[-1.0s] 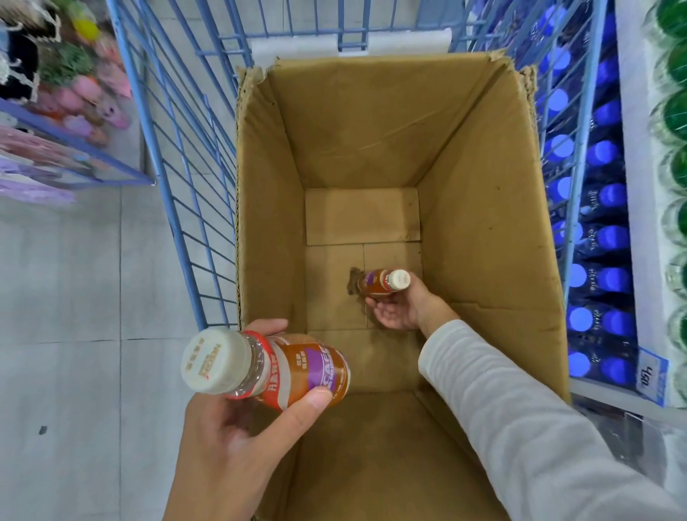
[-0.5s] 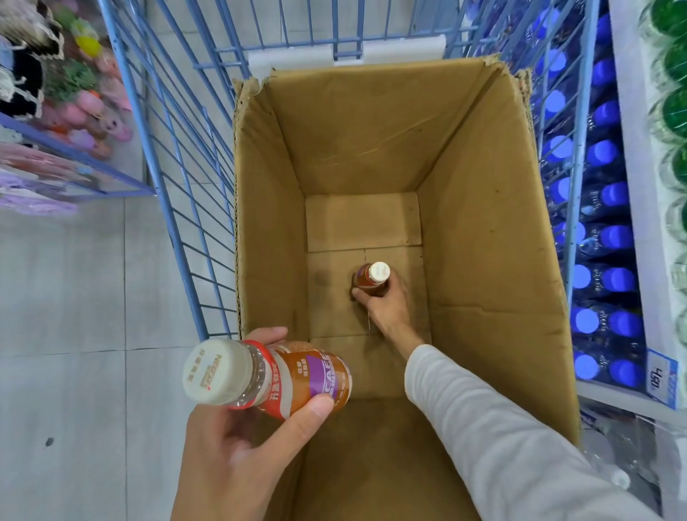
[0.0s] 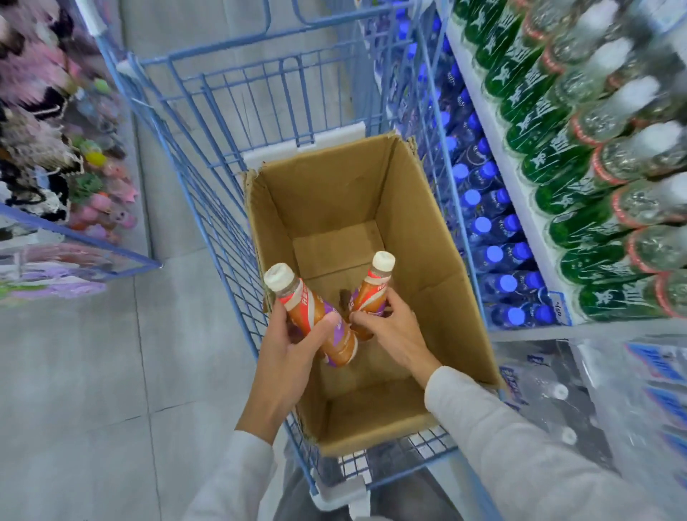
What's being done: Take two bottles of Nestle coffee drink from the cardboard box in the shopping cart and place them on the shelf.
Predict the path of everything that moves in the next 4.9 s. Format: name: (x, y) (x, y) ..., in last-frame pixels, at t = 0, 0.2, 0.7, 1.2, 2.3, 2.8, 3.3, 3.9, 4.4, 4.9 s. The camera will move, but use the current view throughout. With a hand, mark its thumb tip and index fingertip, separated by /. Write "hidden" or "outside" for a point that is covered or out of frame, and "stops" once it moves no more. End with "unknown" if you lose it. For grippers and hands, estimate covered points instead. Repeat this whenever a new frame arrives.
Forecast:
Nescafe coffee bottle with purple label: (313, 317) (336, 336) outside hidden hidden hidden hidden hidden hidden hidden
Nescafe coffee bottle with purple label: (370, 295) (433, 333) outside hidden hidden hidden hidden hidden hidden hidden
left hand: (335, 315)/(308, 283) (358, 333)/(336, 300) outside unknown
right hand: (349, 317)/(363, 290) (401, 350)/(415, 315) outside unknown

